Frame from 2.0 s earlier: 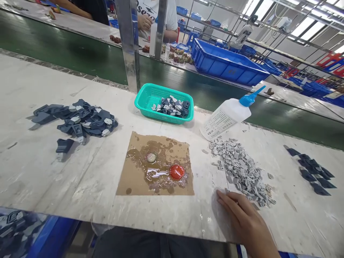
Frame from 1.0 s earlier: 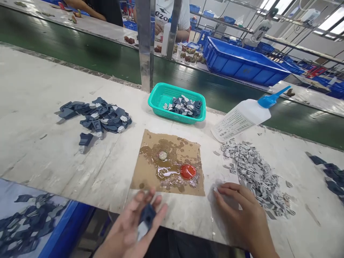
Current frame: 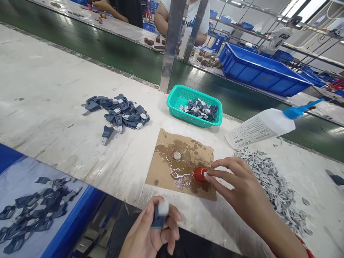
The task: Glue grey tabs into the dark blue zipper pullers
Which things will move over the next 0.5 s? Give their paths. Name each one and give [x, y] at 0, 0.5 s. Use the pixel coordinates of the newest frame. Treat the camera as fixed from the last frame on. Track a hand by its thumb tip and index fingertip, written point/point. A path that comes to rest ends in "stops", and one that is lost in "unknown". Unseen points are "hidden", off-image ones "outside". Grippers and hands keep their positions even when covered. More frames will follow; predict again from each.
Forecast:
dark blue zipper puller with grey tip: [160, 215] [164, 209]
small grey tab: [205, 174] [221, 172]
left hand: [155, 202]/[166, 209] [171, 213]/[168, 206]
right hand: [212, 175]/[209, 176] [221, 175]/[219, 172]

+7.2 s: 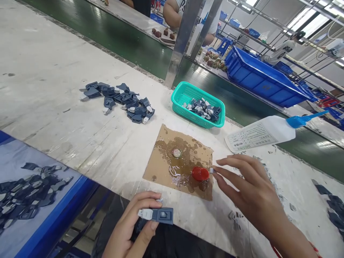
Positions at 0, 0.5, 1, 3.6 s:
small grey tab: [211, 171] [216, 173] [182, 214] hidden
right hand: [217, 174]/[214, 171] [222, 177]/[219, 174] [192, 217]/[185, 212] [226, 193]/[225, 191]

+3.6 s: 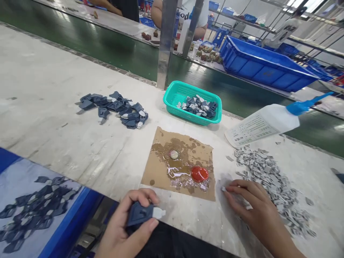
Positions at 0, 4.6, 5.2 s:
dark blue zipper puller with grey tip: hidden [150, 220] [159, 230]
left hand: [159, 214]/[151, 208] [154, 221]/[155, 194] [170, 255]/[162, 207]

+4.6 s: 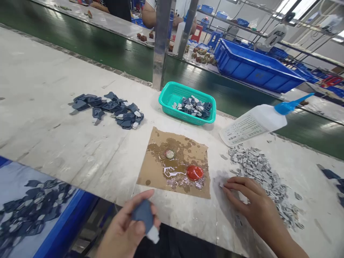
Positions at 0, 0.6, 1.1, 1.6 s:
dark blue zipper puller with grey tip: [146, 219] [155, 228] [152, 222] [148, 216]
small grey tab: [221, 185] [221, 186] [198, 172] [198, 171]
left hand: [150, 220]/[151, 193] [166, 253]/[158, 206] unknown
right hand: [228, 189]/[227, 188] [224, 190]/[225, 188] [203, 172]/[202, 173] [206, 171]/[206, 172]

